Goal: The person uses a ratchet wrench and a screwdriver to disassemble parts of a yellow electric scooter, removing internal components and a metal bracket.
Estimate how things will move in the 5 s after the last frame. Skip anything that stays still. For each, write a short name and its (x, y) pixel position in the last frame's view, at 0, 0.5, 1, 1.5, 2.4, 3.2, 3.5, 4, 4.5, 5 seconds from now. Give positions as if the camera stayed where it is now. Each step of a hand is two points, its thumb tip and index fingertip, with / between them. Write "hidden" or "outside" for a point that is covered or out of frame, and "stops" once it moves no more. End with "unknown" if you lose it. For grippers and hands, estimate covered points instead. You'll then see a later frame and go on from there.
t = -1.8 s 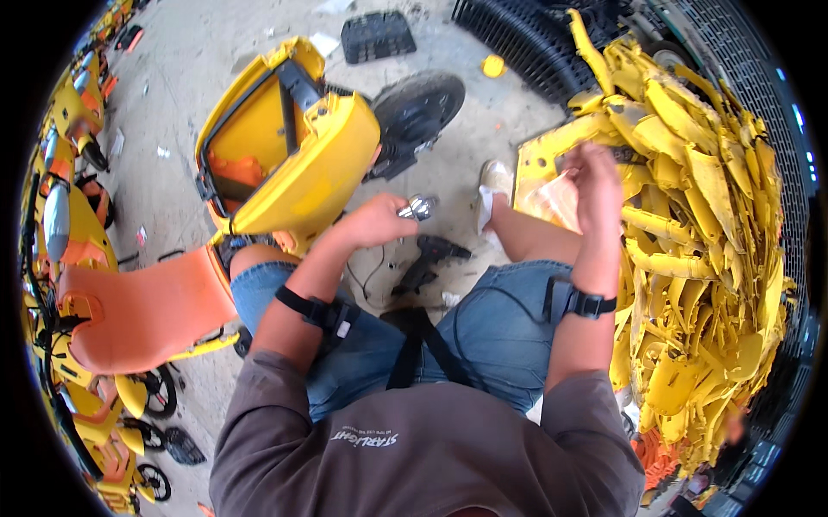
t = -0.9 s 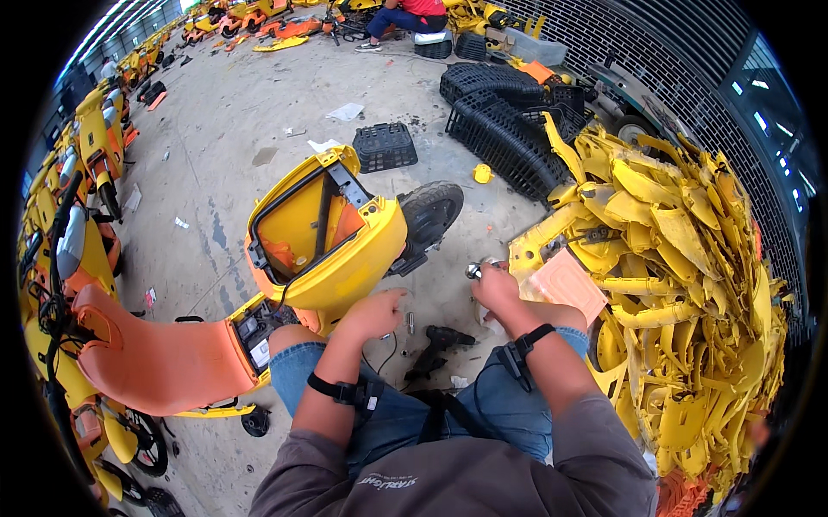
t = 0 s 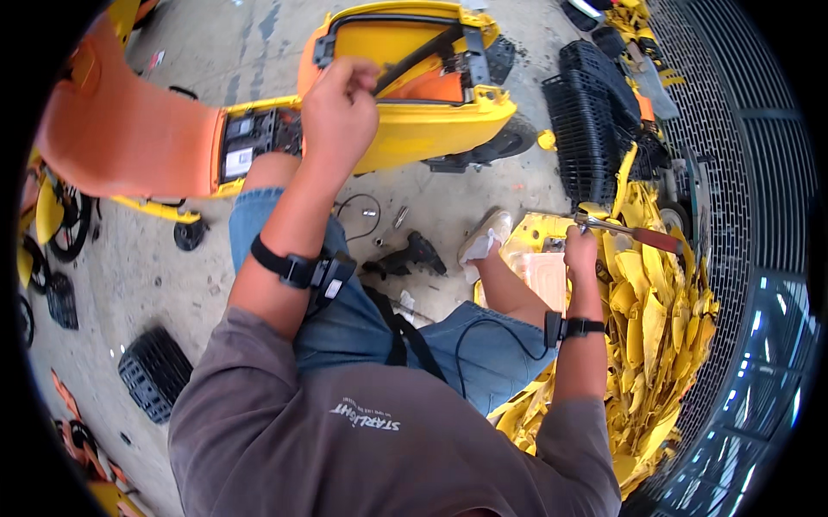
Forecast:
chrome ratchet wrench with red handle: (626, 230) (620, 220) (579, 212) (533, 211) (472, 218) (486, 218) (484, 215) (476, 223) (473, 246) (462, 244)
long chrome socket: hidden hidden hidden hidden (507, 226) hidden hidden (519, 242) (511, 231) (503, 222)
left hand: (356, 95)/(372, 76) (378, 98)/(367, 85) (379, 106)/(368, 100) (379, 108)/(368, 100) (465, 198)/(474, 176) (484, 221)/(493, 197) (479, 210)/(480, 204) (477, 207)/(476, 212) (476, 231)/(470, 236) (475, 224)/(472, 233)
right hand: (568, 227)/(565, 234) (575, 215)/(575, 225) (576, 221)/(573, 232) (553, 215)/(550, 225) (493, 226)/(502, 226) (499, 226)/(507, 207) (498, 228)/(506, 207) (497, 237)/(504, 220) (507, 281)/(479, 285) (473, 275)/(459, 250)

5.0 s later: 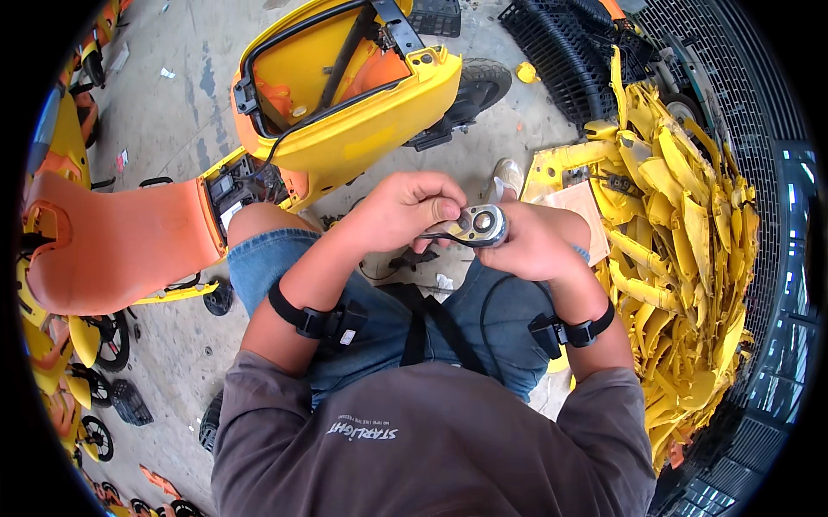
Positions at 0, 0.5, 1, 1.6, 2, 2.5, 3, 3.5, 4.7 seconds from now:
chrome ratchet wrench with red handle: (455, 229) (445, 184) (420, 207) (406, 199) (415, 212) (413, 223) (414, 216) (397, 182) (428, 169)
long chrome socket: (493, 188) (484, 181) (477, 185) (521, 141) (489, 154) (469, 155) (447, 156) hidden hidden
left hand: (460, 204)/(462, 213) (451, 165)/(458, 171) (444, 162)/(454, 172) (395, 131)/(434, 153) (439, 151)/(450, 157) (448, 169)/(449, 164) (420, 154)/(428, 138) (410, 187)/(397, 159) (398, 158)/(386, 132)
right hand: (479, 257)/(456, 235) (465, 198)/(465, 192) (463, 202)/(462, 187) (509, 162)/(507, 155) (485, 164)/(473, 139) (697, 150)/(694, 151) (440, 178)/(444, 149) (394, 208)/(394, 178) (430, 119)/(408, 139)

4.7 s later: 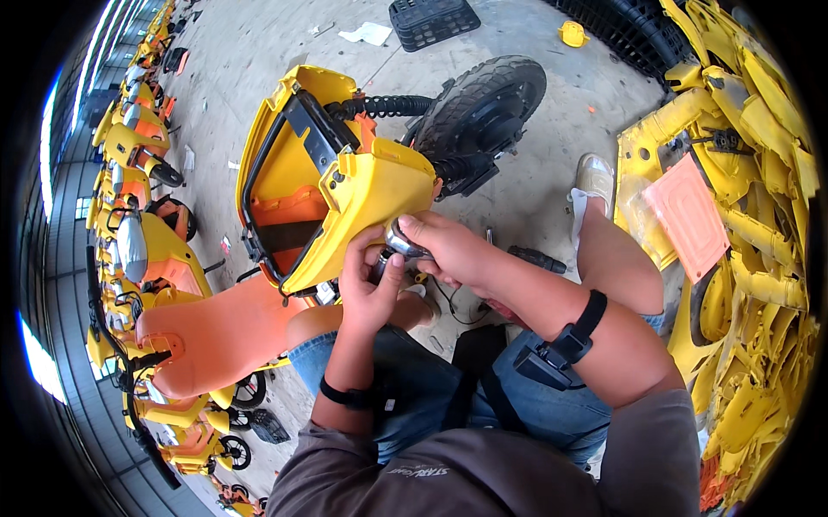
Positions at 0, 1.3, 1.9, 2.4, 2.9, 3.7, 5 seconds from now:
chrome ratchet wrench with red handle: (433, 261) (422, 276) (407, 278) (453, 273) (449, 269) (459, 264) (554, 265)
long chrome socket: hidden hidden hidden hidden hidden (423, 251) (398, 285)
left hand: (398, 258)/(381, 230) (381, 275)/(384, 251) (379, 252)/(388, 256) (406, 236)/(408, 242) (404, 242)/(412, 248) (410, 251)/(422, 248) (400, 285)/(397, 282)
right hand: (406, 212)/(399, 238) (399, 249)/(384, 261) (390, 268)/(396, 249) (427, 215)/(445, 254) (430, 218)/(446, 246) (439, 201)/(447, 227) (515, 263)/(526, 253)

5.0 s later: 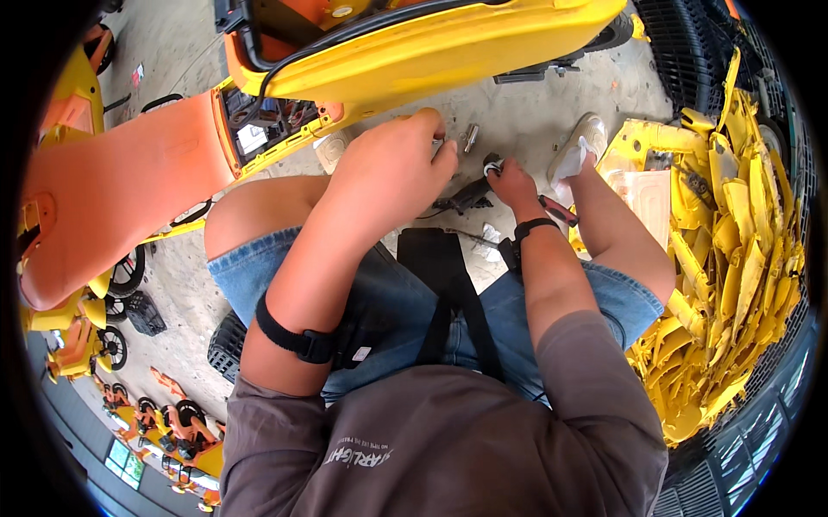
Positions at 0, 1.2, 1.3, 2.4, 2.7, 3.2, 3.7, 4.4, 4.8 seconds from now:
chrome ratchet wrench with red handle: (528, 191) (502, 192) stops
long chrome socket: (437, 143) hidden hidden hidden (548, 85) outside outside outside outside
small metal tool bit: hidden (429, 142) (429, 142) (605, 72) (574, 90) (579, 31) outside hidden hidden
left hand: (448, 145)/(430, 139) (424, 159)/(415, 146) (423, 164)/(415, 151) (500, 145)/(486, 131) (563, 103)/(554, 95) (460, 5)/outside outside outside outside
right hand: (490, 172)/(503, 167) (441, 154)/(440, 144) (437, 152)/(438, 143) (601, 82)/(595, 84) (564, 110)/(568, 99) (616, 12)/outside outside outside outside

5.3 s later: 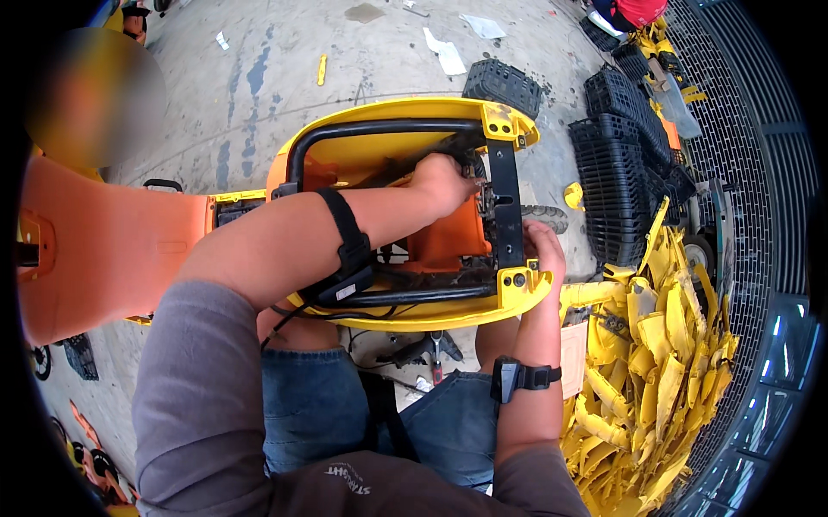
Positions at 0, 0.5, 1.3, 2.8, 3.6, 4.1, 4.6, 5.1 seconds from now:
left hand: (479, 185)/(462, 193) (464, 172)/(468, 181) (447, 166)/(445, 171) (430, 158)/(428, 163) (435, 156)/(437, 168) (463, 178)/(468, 164) (449, 163)/(446, 161) (449, 165)/(448, 155)
right hand: (534, 228)/(525, 222) (522, 229)/(513, 224) (502, 209)/(488, 208) (486, 207)/(474, 209) (494, 211)/(478, 211) stops

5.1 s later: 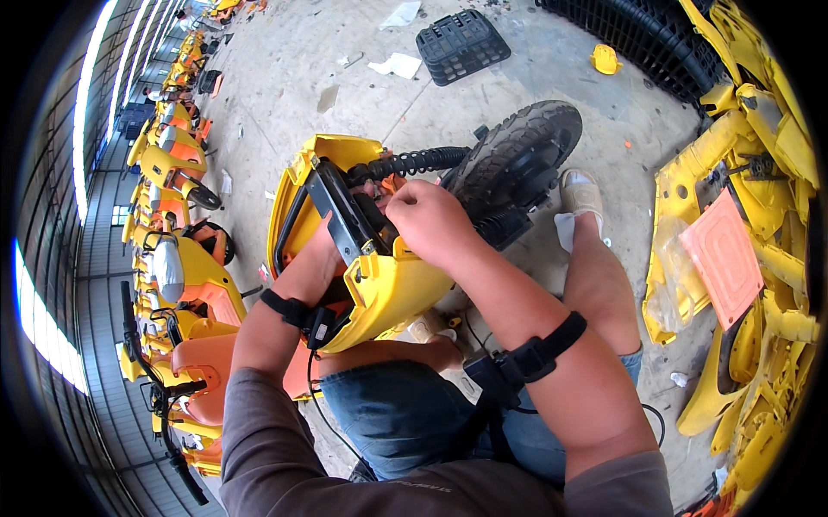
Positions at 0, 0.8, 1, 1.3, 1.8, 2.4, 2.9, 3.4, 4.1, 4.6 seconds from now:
left hand: (374, 186)/(385, 171) (376, 181)/(379, 186) (379, 183)/(381, 185) (375, 183)/(379, 185) (372, 181)/(383, 177) (377, 182)/(386, 173) (367, 182)/(384, 174) (375, 182)/(382, 182) (369, 188)/(379, 180) (373, 188)/(378, 188)

